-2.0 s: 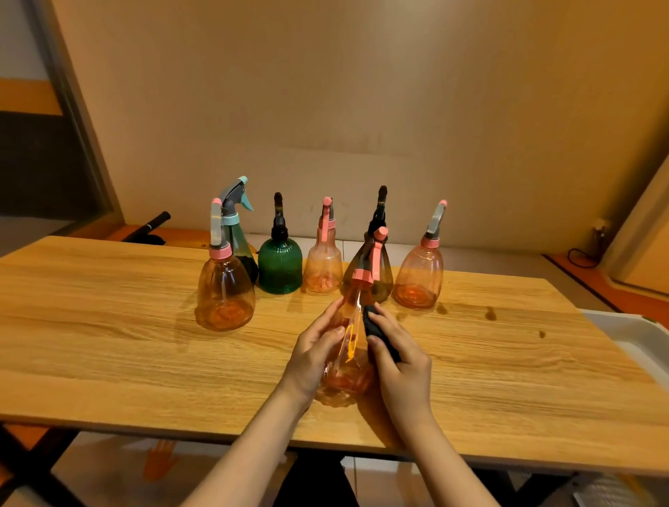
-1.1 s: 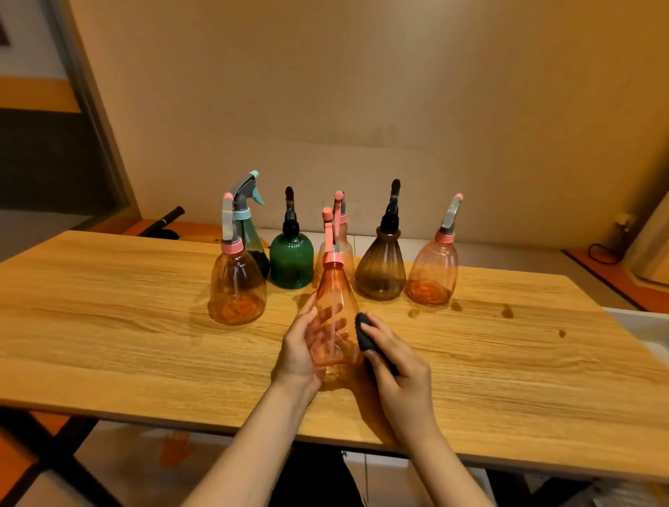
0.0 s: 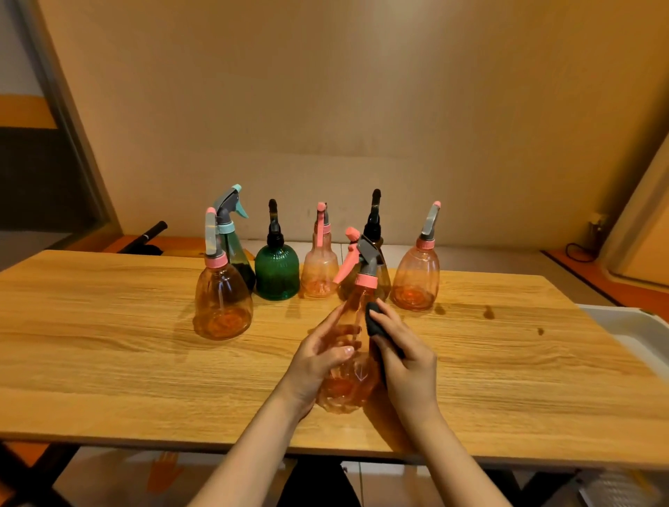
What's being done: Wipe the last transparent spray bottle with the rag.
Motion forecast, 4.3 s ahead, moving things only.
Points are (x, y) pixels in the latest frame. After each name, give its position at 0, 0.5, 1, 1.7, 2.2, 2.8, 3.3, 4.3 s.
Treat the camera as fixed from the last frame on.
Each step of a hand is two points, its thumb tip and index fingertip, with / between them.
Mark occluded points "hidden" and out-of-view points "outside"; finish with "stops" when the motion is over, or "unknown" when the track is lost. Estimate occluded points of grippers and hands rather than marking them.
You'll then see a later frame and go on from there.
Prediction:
conical clear pink spray bottle: (353, 343) (346, 339) (312, 321) (323, 325) (346, 343) (334, 334) (328, 343) (332, 374)
black rag: (376, 327) (372, 352) (350, 362) (362, 364) (366, 313) (371, 372) (387, 379) (389, 384)
left hand: (359, 352)/(351, 308) (350, 342)/(341, 306) (310, 318)/(319, 309) (333, 324)/(329, 308) (355, 348)/(354, 311) (347, 330)/(333, 307) (338, 339)/(317, 325) (349, 376)/(344, 329)
right hand: (373, 336)/(372, 305) (365, 361)/(363, 333) (350, 371)/(342, 338) (358, 368)/(352, 334) (363, 315)/(362, 285) (365, 371)/(361, 340) (380, 367)/(377, 343) (383, 367)/(381, 342)

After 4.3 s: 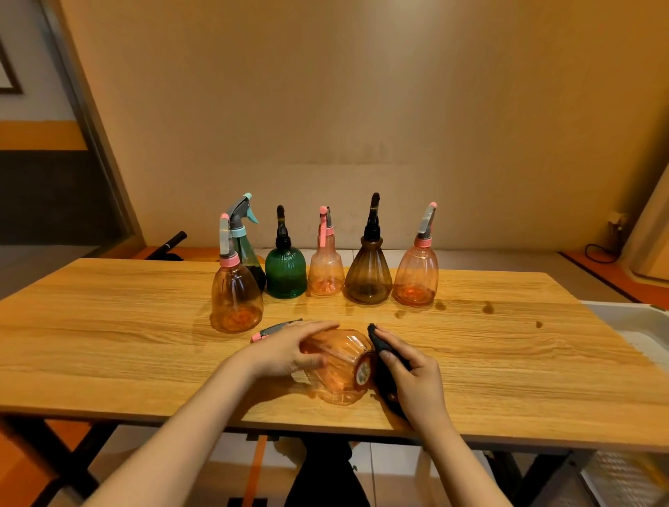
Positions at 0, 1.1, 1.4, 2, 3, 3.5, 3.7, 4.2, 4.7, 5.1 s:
conical clear pink spray bottle: (332, 360) (331, 332) (329, 327) (323, 320) (328, 326) (329, 327) (328, 328) (342, 355) (338, 355) (327, 345)
black rag: (384, 368) (371, 334) (366, 320) (368, 325) (369, 325) (374, 332) (365, 319) (396, 344) (387, 349) (385, 354)
left hand: (346, 360)/(344, 320) (328, 345)/(329, 329) (326, 340)/(327, 325) (313, 332)/(322, 320) (325, 334)/(328, 324) (326, 338)/(329, 328) (326, 338)/(329, 327) (336, 368)/(346, 325) (330, 325)/(304, 306) (344, 331)/(299, 299)
right hand: (379, 354)/(376, 329) (368, 332)/(362, 300) (356, 318)/(352, 288) (364, 319)/(359, 292) (365, 316)/(356, 288) (370, 314)/(362, 289) (358, 315)/(351, 285) (394, 320)/(390, 293) (381, 321)/(370, 305) (378, 330)/(366, 312)

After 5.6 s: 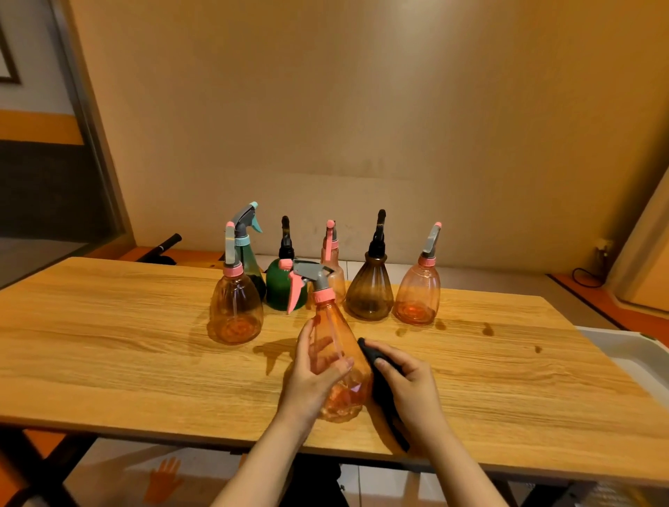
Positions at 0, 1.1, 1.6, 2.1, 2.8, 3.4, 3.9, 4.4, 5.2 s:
conical clear pink spray bottle: (334, 350) (345, 358) (345, 358) (344, 361) (347, 357) (335, 350) (337, 350) (337, 354) (341, 357)
black rag: (382, 385) (376, 314) (360, 308) (375, 274) (381, 299) (382, 318) (370, 358) (373, 368) (405, 299)
left hand: (359, 363)/(324, 317) (357, 367)/(336, 317) (355, 368)/(335, 322) (352, 366)/(338, 325) (355, 369)/(340, 321) (357, 357)/(324, 311) (347, 347)/(337, 321) (329, 331)/(335, 316) (367, 339)/(341, 313)
right hand: (374, 363)/(363, 342) (381, 310)/(366, 284) (353, 312)/(340, 283) (371, 305)/(334, 287) (396, 311)/(366, 280) (395, 327)/(374, 297) (371, 359)/(353, 325) (372, 358)/(359, 326) (410, 300)/(398, 270)

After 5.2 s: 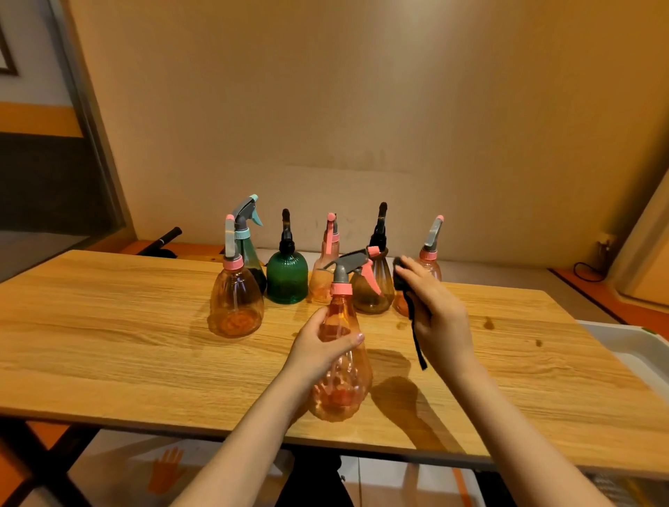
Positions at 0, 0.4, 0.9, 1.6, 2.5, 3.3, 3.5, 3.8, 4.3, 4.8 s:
conical clear pink spray bottle: (342, 350) (351, 351) (357, 350) (360, 345) (359, 340) (344, 335) (348, 337) (348, 336) (358, 344) (360, 345)
black rag: (407, 293) (384, 290) (406, 276) (420, 278) (400, 287) (396, 316) (389, 289) (391, 312) (366, 298) (384, 282)
left hand: (367, 333)/(342, 307) (374, 330)/(340, 296) (379, 333)/(354, 298) (385, 336)/(352, 295) (379, 343)/(352, 300) (365, 333)/(336, 288) (368, 334)/(339, 287) (358, 323)/(339, 286) (375, 342)/(359, 300) (382, 345)/(360, 304)
right hand: (411, 294)/(399, 263) (411, 319)/(380, 286) (404, 307)/(369, 281) (426, 292)/(412, 263) (390, 295)/(372, 269) (406, 324)/(390, 298) (400, 300)/(384, 273) (402, 319)/(383, 289) (378, 310)/(355, 291) (394, 292)/(376, 271)

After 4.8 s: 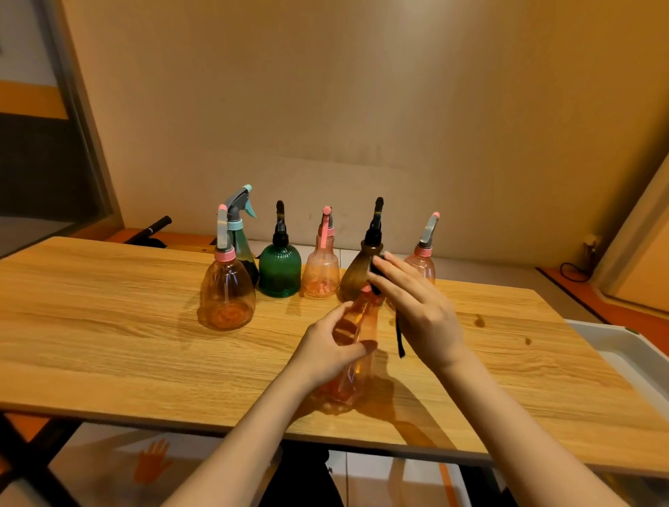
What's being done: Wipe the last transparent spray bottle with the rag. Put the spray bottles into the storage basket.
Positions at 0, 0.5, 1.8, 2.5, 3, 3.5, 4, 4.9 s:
conical clear pink spray bottle: (353, 341) (350, 345) (306, 301) (297, 296) (295, 298) (293, 296) (295, 301) outside
black rag: (379, 278) (380, 334) (379, 351) (379, 348) (377, 341) (393, 345) stops
rounded clear pink spray bottle: (227, 290) (227, 290) (227, 290) (227, 290) (227, 290) (224, 289) (232, 294) (599, 306)
left hand: (376, 341)/(354, 299) (365, 340)/(348, 301) (322, 331)/(282, 292) (309, 326)/(265, 298) (301, 339)/(264, 310) (232, 301)/(186, 280) (238, 257)/(235, 251) (627, 278)/(619, 258)
right hand: (390, 288)/(372, 267) (370, 332)/(367, 284) (376, 338)/(382, 308) (378, 334)/(386, 307) (364, 324)/(378, 293) (288, 296)/(316, 267) (285, 270)/(289, 266) outside

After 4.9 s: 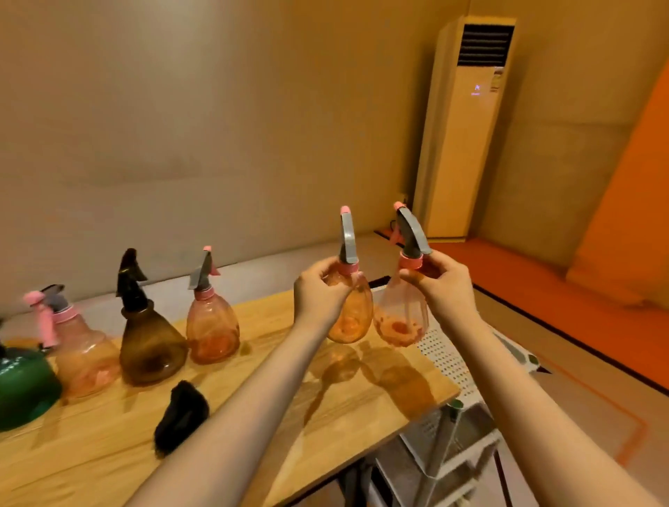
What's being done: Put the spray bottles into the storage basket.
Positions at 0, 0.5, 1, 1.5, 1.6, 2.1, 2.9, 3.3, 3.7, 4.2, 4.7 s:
conical clear pink spray bottle: (402, 301) (445, 280) (424, 296) (423, 294) (423, 294) (413, 291) stops
rounded clear pink spray bottle: (349, 302) (404, 290) (394, 303) (396, 303) (395, 300) (391, 301) stops
brown spray bottle with black nozzle: (151, 343) (151, 343) (151, 343) (151, 343) (151, 343) (151, 343) (151, 343) (151, 343) (151, 343) (167, 339) (172, 332)
rounded clear pink spray bottle: (212, 327) (212, 327) (212, 327) (212, 327) (212, 327) (212, 327) (212, 327) (212, 327) (212, 327) (217, 326) (225, 320)
left hand: (359, 272)/(351, 255) (410, 273)/(405, 268) (399, 289)/(394, 280) (400, 290)/(396, 281) (400, 288)/(397, 278) (395, 286)/(389, 278) (394, 287)/(370, 266) (320, 323)/(283, 296) (128, 380)/(77, 359) (159, 306)/(119, 296) (163, 299)/(146, 286)
right hand: (398, 270)/(404, 247) (440, 264)/(440, 249) (420, 282)/(421, 269) (419, 288)/(423, 272) (419, 288)/(423, 271) (411, 283)/(415, 267) (419, 284)/(422, 276) (315, 300)/(322, 272) (188, 342)/(219, 307) (197, 309)/(224, 286) (212, 292)/(215, 286)

